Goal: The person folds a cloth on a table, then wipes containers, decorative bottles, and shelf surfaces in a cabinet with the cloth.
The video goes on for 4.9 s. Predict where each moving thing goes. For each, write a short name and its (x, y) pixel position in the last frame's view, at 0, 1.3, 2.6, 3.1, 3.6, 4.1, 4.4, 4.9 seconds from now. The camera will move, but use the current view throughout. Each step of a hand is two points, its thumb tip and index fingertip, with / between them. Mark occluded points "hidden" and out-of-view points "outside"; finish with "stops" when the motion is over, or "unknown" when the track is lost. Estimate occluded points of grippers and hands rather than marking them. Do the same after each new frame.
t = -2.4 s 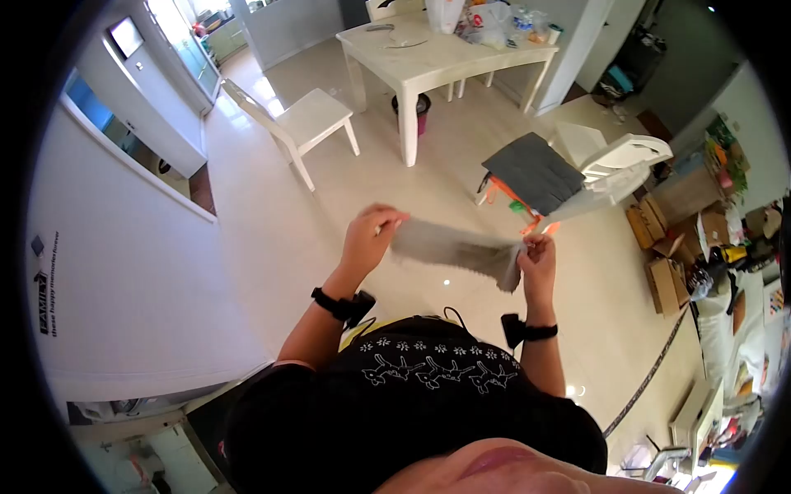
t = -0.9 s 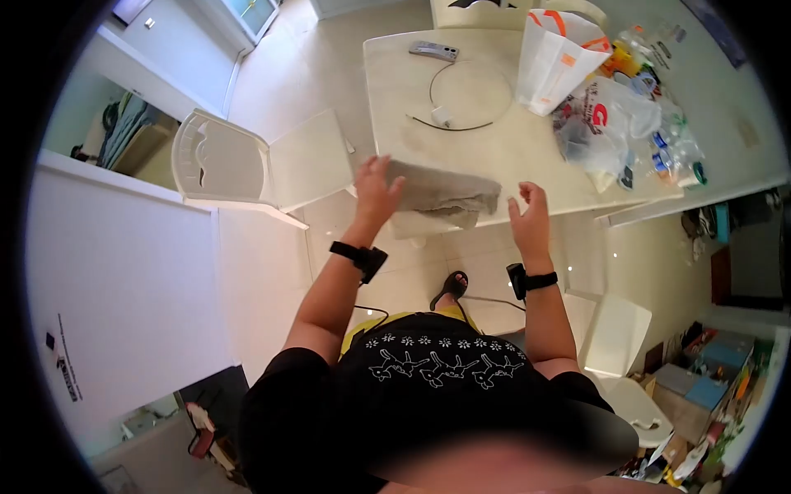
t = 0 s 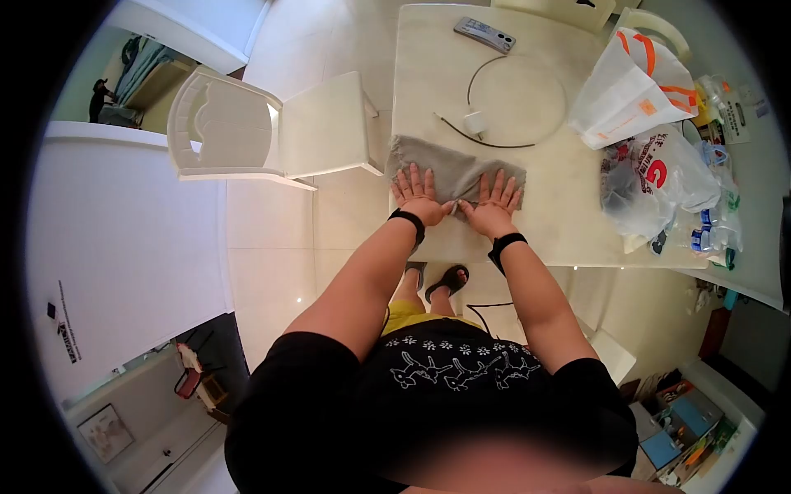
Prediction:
grey cloth: (456, 177) (457, 224) (464, 162) (471, 150) (476, 200) (487, 233) (487, 226) (478, 194)
right hand: (460, 204)/(485, 175) (469, 235)/(498, 210) (480, 177)/(497, 151) (486, 165)/(501, 140) (491, 213)/(503, 182) unknown

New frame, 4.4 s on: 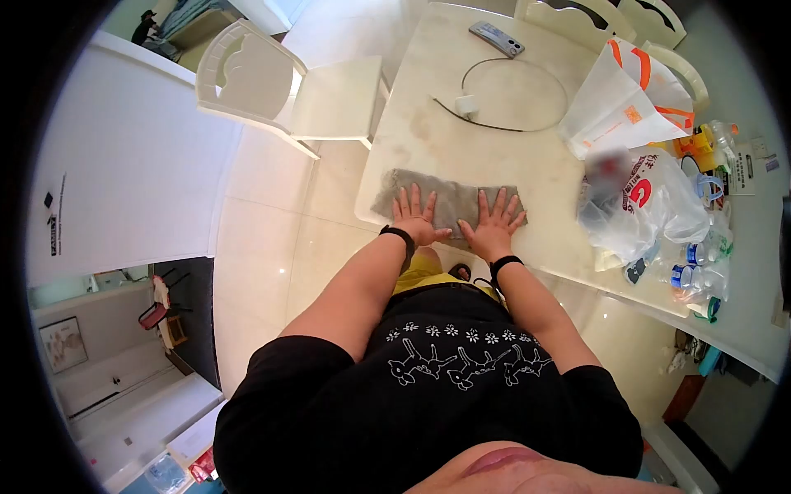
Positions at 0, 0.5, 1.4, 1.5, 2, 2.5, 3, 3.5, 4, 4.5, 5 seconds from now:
grey cloth: (452, 206) (452, 175) (461, 141) (462, 139) (466, 183) (482, 214) (488, 195) (491, 175) (490, 160) (490, 156) (511, 201)
left hand: (451, 232)/(431, 192) (455, 200)/(432, 164) (464, 163)/(450, 127) (464, 159)/(450, 124) (461, 210)/(454, 169) (485, 247)/(460, 201) unknown
right hand: (462, 223)/(483, 192) (455, 191)/(474, 160) unknown

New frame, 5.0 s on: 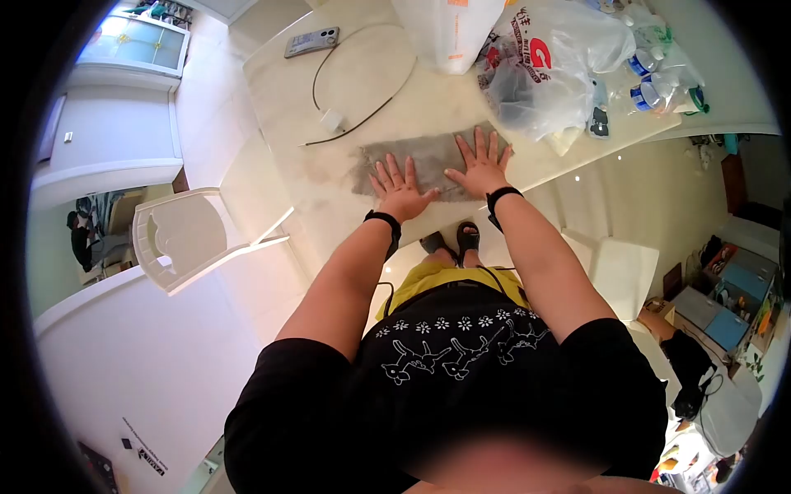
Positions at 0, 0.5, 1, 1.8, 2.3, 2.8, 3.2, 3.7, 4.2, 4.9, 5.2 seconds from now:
grey cloth: (434, 163) (443, 178) (447, 193) (424, 230) (351, 286) (284, 326) (228, 327) (183, 297) (168, 285) (145, 260) (146, 257)
left hand: (437, 192)/(404, 158) (437, 206)/(423, 178) (419, 220)/(419, 204) (401, 269)/(403, 264) (351, 324)/(351, 317) (292, 357)/(290, 351) (242, 355)/(235, 351) (189, 329)/(182, 324) (170, 313)/(164, 308) (161, 274)/(147, 273) (160, 274)/(145, 274)

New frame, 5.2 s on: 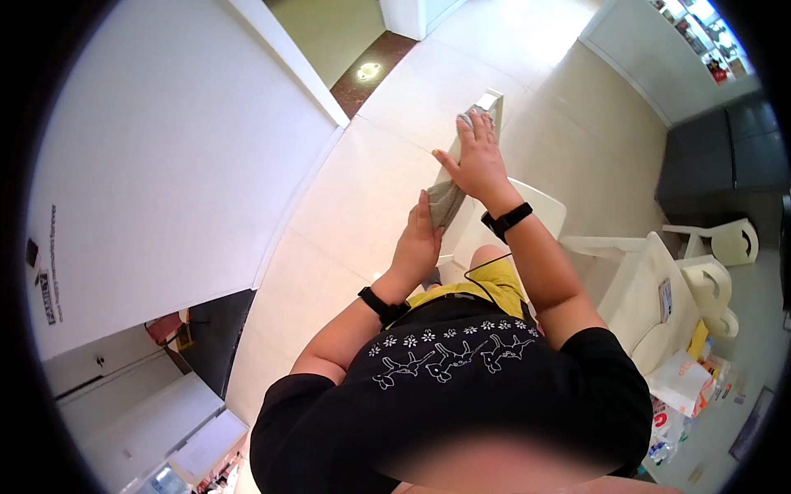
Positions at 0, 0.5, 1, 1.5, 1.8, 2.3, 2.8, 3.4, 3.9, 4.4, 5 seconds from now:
grey cloth: (454, 179) (460, 157) (480, 123) (464, 153) (443, 190) (455, 167) (463, 152) (440, 209) (440, 217) (431, 221) (424, 222)
left hand: (439, 229)/(420, 189) (449, 205)/(425, 165) (474, 150)/(464, 110) (449, 191)/(433, 158) (431, 241)/(422, 214) (453, 198)/(427, 168) (455, 180)/(440, 148) (438, 240)/(424, 206) (433, 237)/(423, 203) (432, 243)/(425, 214) (430, 243)/(433, 225)
right hand: (439, 151)/(462, 119) (443, 126)/(460, 104) (473, 89)/(474, 83) (453, 114)/(460, 105) (411, 177)/(438, 177) (434, 142)/(435, 149) (476, 116)/(492, 105) (439, 188)/(465, 166) (443, 212)/(443, 201) (419, 246)/(431, 216) (416, 253)/(429, 219)

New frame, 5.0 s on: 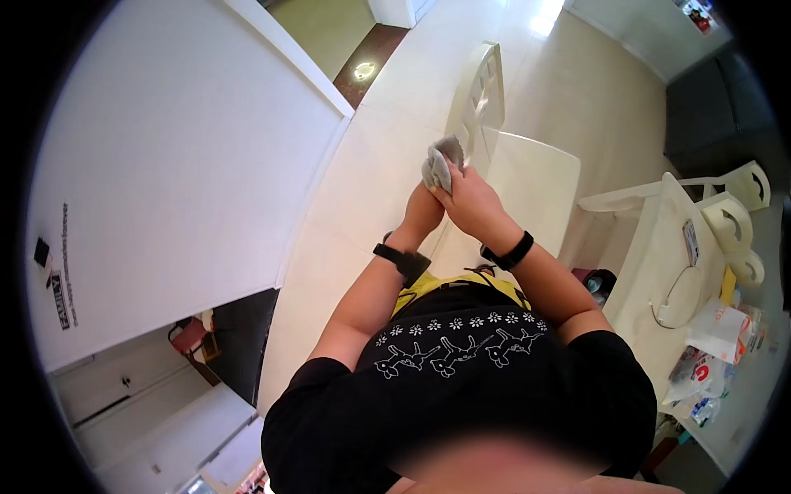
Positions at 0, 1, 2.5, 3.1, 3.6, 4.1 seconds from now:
grey cloth: (441, 163) (345, 96) outside outside outside outside
left hand: (450, 187)/(450, 170) (340, 104)/(345, 101) outside outside outside outside
right hand: (437, 188)/(445, 156) (343, 99)/(359, 94) outside outside outside outside

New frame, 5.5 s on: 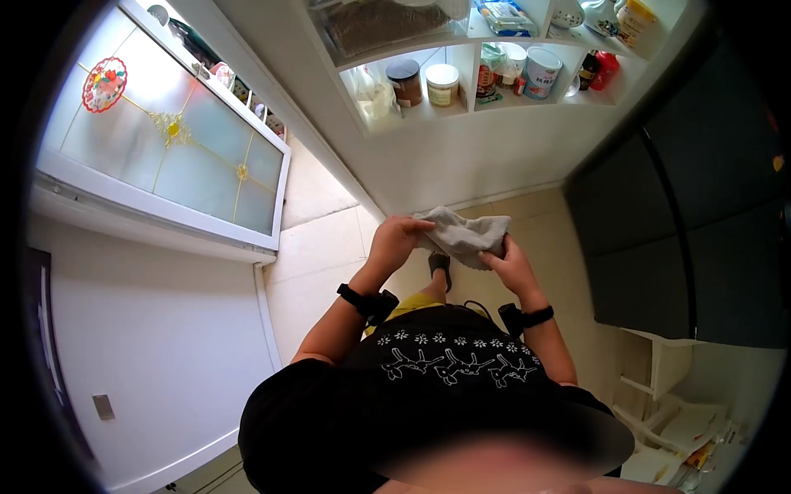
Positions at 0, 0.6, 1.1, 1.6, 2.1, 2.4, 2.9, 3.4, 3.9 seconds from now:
grey cloth: (463, 235) (447, 109) (432, 75) (436, 85) (430, 85) (426, 89) (418, 87) stops
left hand: (417, 234)/(430, 225) (424, 112)/(427, 94) (421, 92)/(409, 66) (427, 82)/(423, 71) (417, 82)/(416, 80) (409, 77)/(409, 71) (411, 89)/(417, 77) (418, 100)/(418, 81) (426, 113)/(429, 89)
right hand: (481, 254)/(486, 232) (461, 129)/(462, 115) (442, 90)/(449, 72) (435, 93)/(438, 75) (435, 81)/(434, 76) (437, 92)/(439, 91) (439, 92)/(437, 90) (434, 88)/(435, 84) (434, 91)/(435, 83)

